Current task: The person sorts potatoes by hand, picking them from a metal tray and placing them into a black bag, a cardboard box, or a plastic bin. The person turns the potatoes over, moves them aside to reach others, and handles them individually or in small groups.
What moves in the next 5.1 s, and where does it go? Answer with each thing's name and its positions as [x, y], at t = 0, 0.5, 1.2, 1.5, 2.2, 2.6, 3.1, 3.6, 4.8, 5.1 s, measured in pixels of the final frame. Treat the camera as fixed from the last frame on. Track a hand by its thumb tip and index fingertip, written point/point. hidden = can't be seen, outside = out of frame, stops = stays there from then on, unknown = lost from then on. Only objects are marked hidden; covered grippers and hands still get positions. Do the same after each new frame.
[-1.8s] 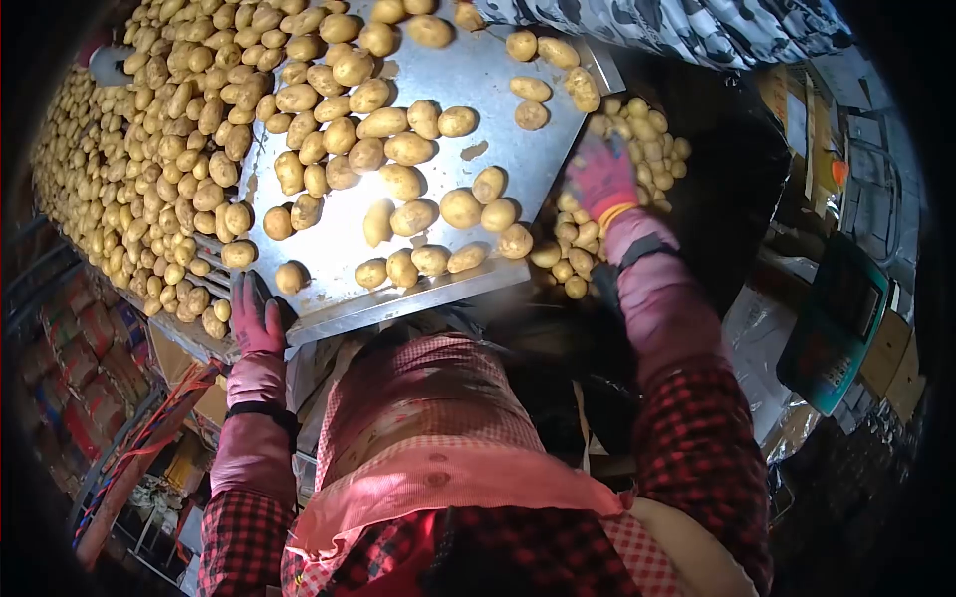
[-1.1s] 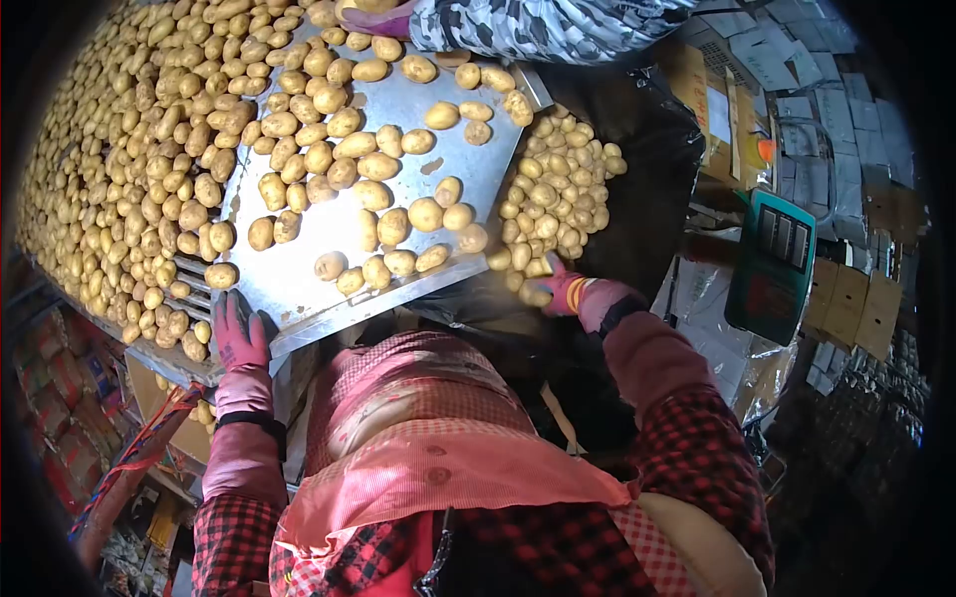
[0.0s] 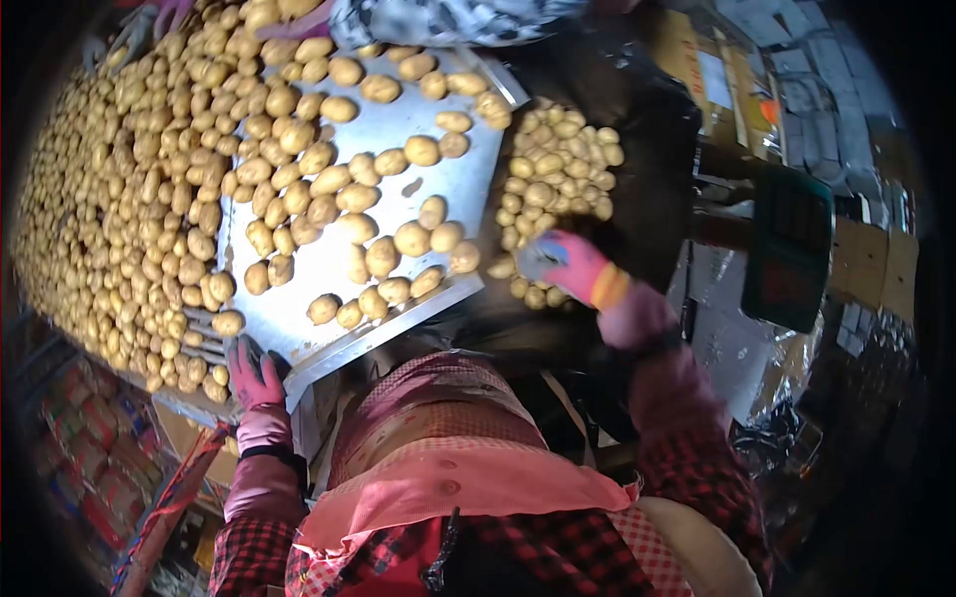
large oblong potato: hidden hidden hidden hidden [311, 321] [229, 447] [242, 521] [258, 529] hidden hidden
small yellow potato: hidden hidden hidden hidden [285, 349] [272, 451] [253, 520] [252, 521] [210, 513] [172, 477]
left hand: [267, 360]/[241, 338] [267, 359]/[242, 338] [266, 360]/[240, 340] [265, 360]/[240, 340] [260, 348]/[288, 325] [230, 437]/[261, 418] [221, 527]/[217, 499] [239, 531]/[229, 514] [200, 513]/[195, 503] [188, 482]/[179, 477]
right hand: [538, 275]/[534, 248] [683, 289]/[702, 266] [581, 141]/[584, 121] [550, 146]/[550, 121] [318, 345]/[264, 311] [202, 444]/[188, 409] [191, 465]/[203, 449] [204, 453]/[215, 443] [260, 428]/[270, 412] [264, 427]/[272, 408]

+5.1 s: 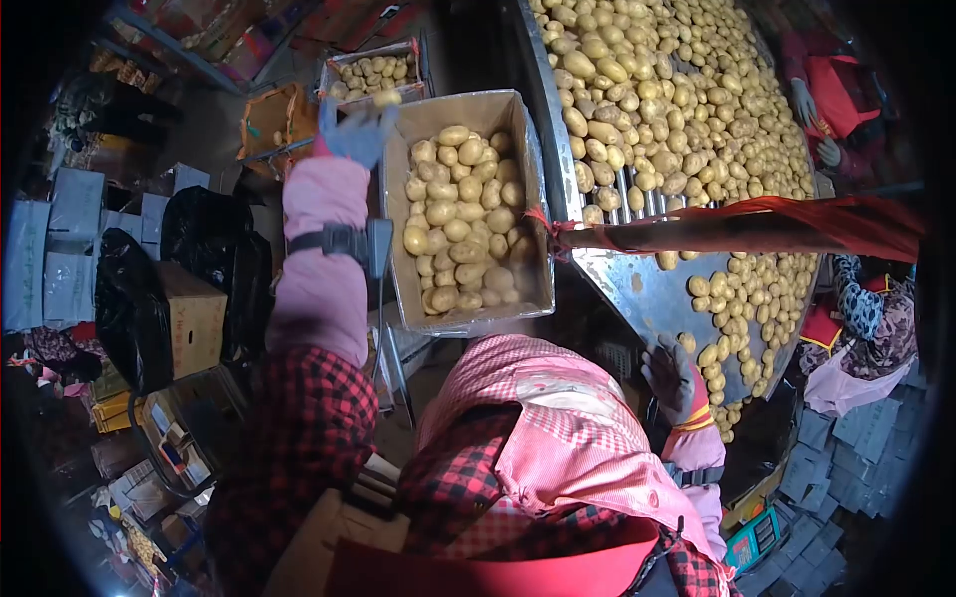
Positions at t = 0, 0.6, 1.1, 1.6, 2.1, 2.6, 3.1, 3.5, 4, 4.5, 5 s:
left hand: [377, 129]/[390, 113] [449, 164]/[451, 164] [413, 135]/[437, 136] [644, 317]/[646, 304] [636, 258]/[647, 218] [640, 253]/[646, 214] stops
right hand: [684, 350]/[663, 338] [698, 366]/[680, 354] [683, 347]/[664, 334] [688, 385]/[669, 374] [738, 338]/[751, 333] [681, 322]/[680, 300] [693, 140]/[697, 127] [693, 163]/[694, 145] [716, 304]/[720, 280] [694, 179]/[699, 150] [685, 220]/[686, 199]

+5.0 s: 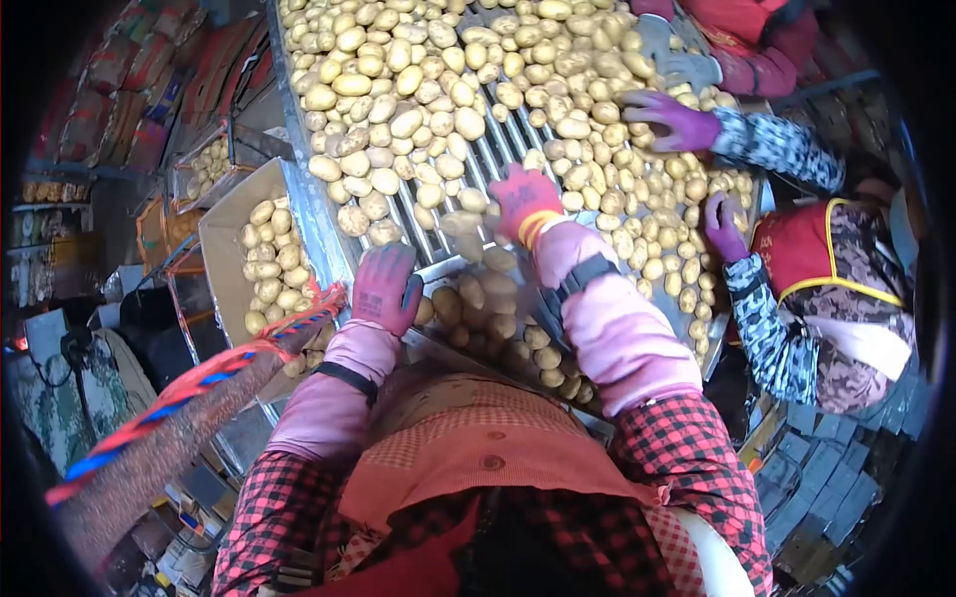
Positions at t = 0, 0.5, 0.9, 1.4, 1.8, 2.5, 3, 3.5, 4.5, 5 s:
handful of potatoes: hidden hidden [453, 272] [473, 287] [480, 319] [476, 275] [498, 285] [450, 306] [425, 308] [415, 330]
left hand: [418, 281]/[413, 251] [419, 282]/[414, 252] [441, 243]/[484, 238] [460, 258]/[493, 249] [501, 309]/[520, 287] [472, 251]/[506, 262] [491, 266]/[516, 260] [496, 283]/[520, 270] [470, 319]/[466, 302] [453, 341]/[459, 317]
right hand: [494, 219]/[497, 189] [490, 236]/[491, 212] [523, 200]/[526, 165] [563, 169]/[559, 140] [568, 245]/[586, 219] [558, 143]/[542, 118] [518, 255]/[524, 218] [430, 322]/[445, 259] [537, 236]/[536, 192] [529, 239]/[524, 222]

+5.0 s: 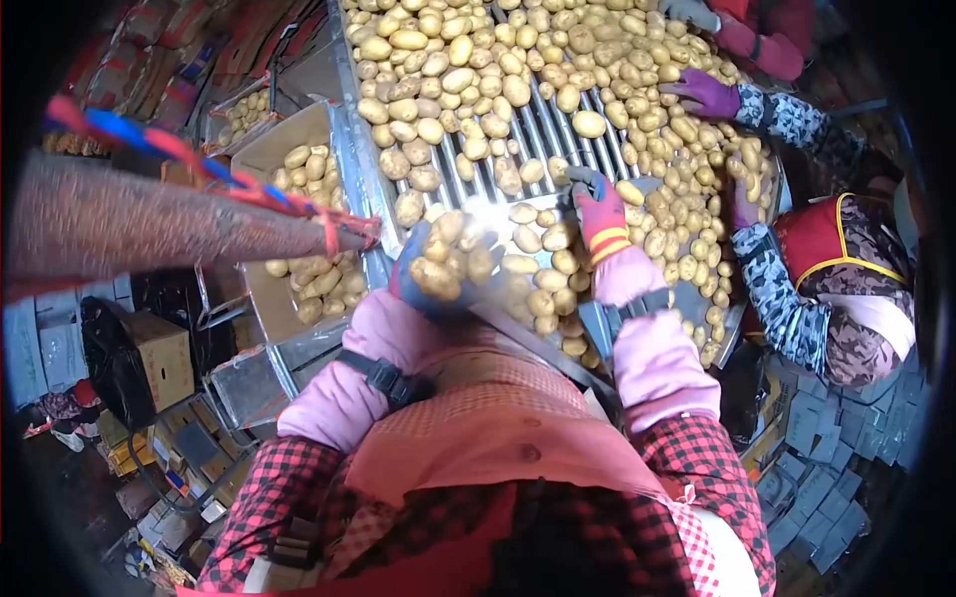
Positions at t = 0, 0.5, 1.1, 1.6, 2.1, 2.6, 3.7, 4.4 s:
handful of potatoes: [453, 257] [435, 299] [256, 302] hidden hidden hidden hidden hidden
left hand: [491, 271]/[498, 249] [428, 258]/[474, 255] [243, 265]/[251, 260] [293, 257]/[303, 254] [280, 351]/[298, 342] [266, 306]/[278, 290] [591, 360]/[620, 352] [554, 352]/[583, 322]
right hand: [566, 193]/[562, 177] [508, 254]/[509, 226] [476, 321]/[469, 313] [450, 299]/[449, 272] [337, 350]/[330, 325] [436, 357]/[432, 331] [599, 450]/[610, 429] [613, 380]/[614, 355]

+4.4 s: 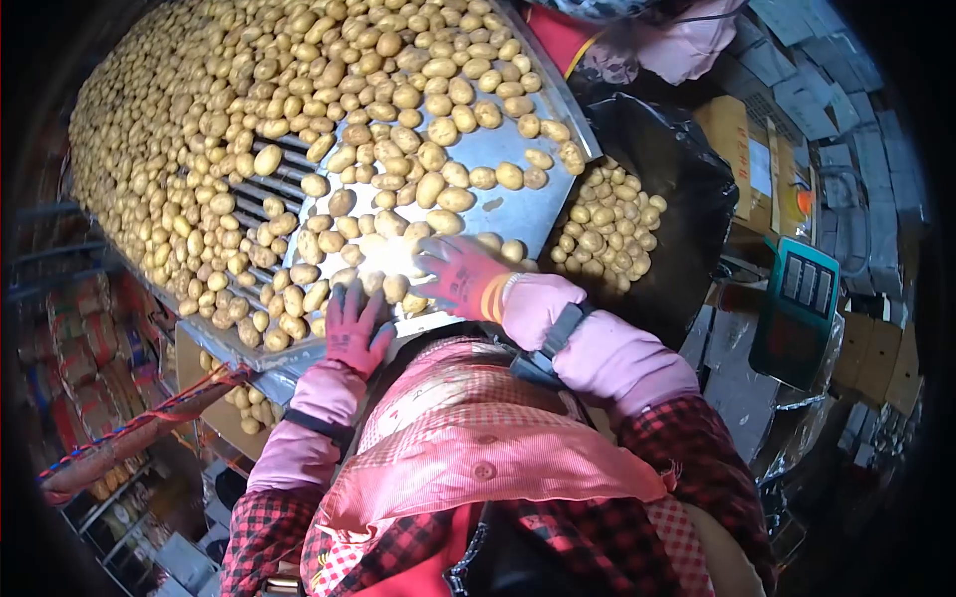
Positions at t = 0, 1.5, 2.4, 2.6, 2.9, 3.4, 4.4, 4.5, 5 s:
blemished oval potato: hidden hidden [270, 247] [270, 247] [270, 247] [270, 247] [270, 247] [276, 244] [223, 426]
left hand: [387, 329]/[377, 289] [345, 292]/[373, 297] [401, 317]/[373, 276] [349, 313]/[334, 286] [335, 298]/[291, 272] [321, 282]/[299, 256] [323, 363]/[316, 339] [310, 379]/[301, 357] [319, 418]/[317, 401]
right hand: [455, 301]/[427, 283] [499, 141]/[514, 118] [448, 218]/[435, 172] [443, 163]/[443, 114] [416, 223]/[406, 177] [456, 239]/[452, 192] [344, 212]/[315, 192] [333, 226]/[311, 218] [260, 418]/[254, 402]

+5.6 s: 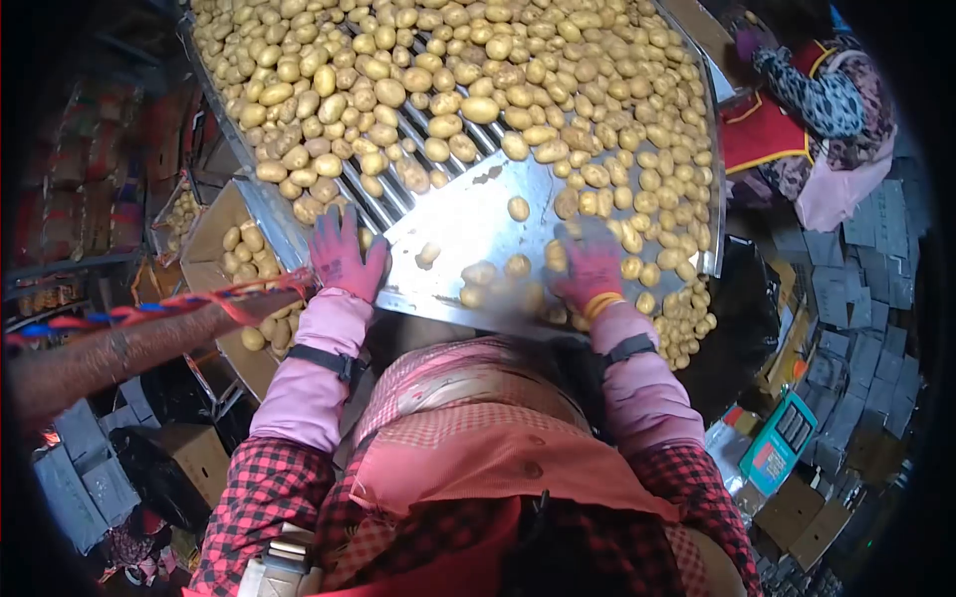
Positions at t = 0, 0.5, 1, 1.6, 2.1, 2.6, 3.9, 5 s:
bunch of three small potatoes: hidden hidden hidden hidden hidden hidden [337, 355] [272, 459]
left hand: [383, 247]/[354, 211] [373, 234]/[348, 205] [372, 237]/[348, 207] [384, 305]/[361, 276] [305, 329]/[282, 316] [345, 340]/[325, 319] [325, 334]/[333, 356] [265, 464]/[265, 453]
right hand: [553, 271]/[566, 227] [487, 131]/[476, 92] [496, 200]/[493, 167] [404, 184]/[409, 149] [429, 153]/[418, 129] [397, 160]/[402, 134] [382, 168]/[367, 143] [411, 282]/[409, 262]

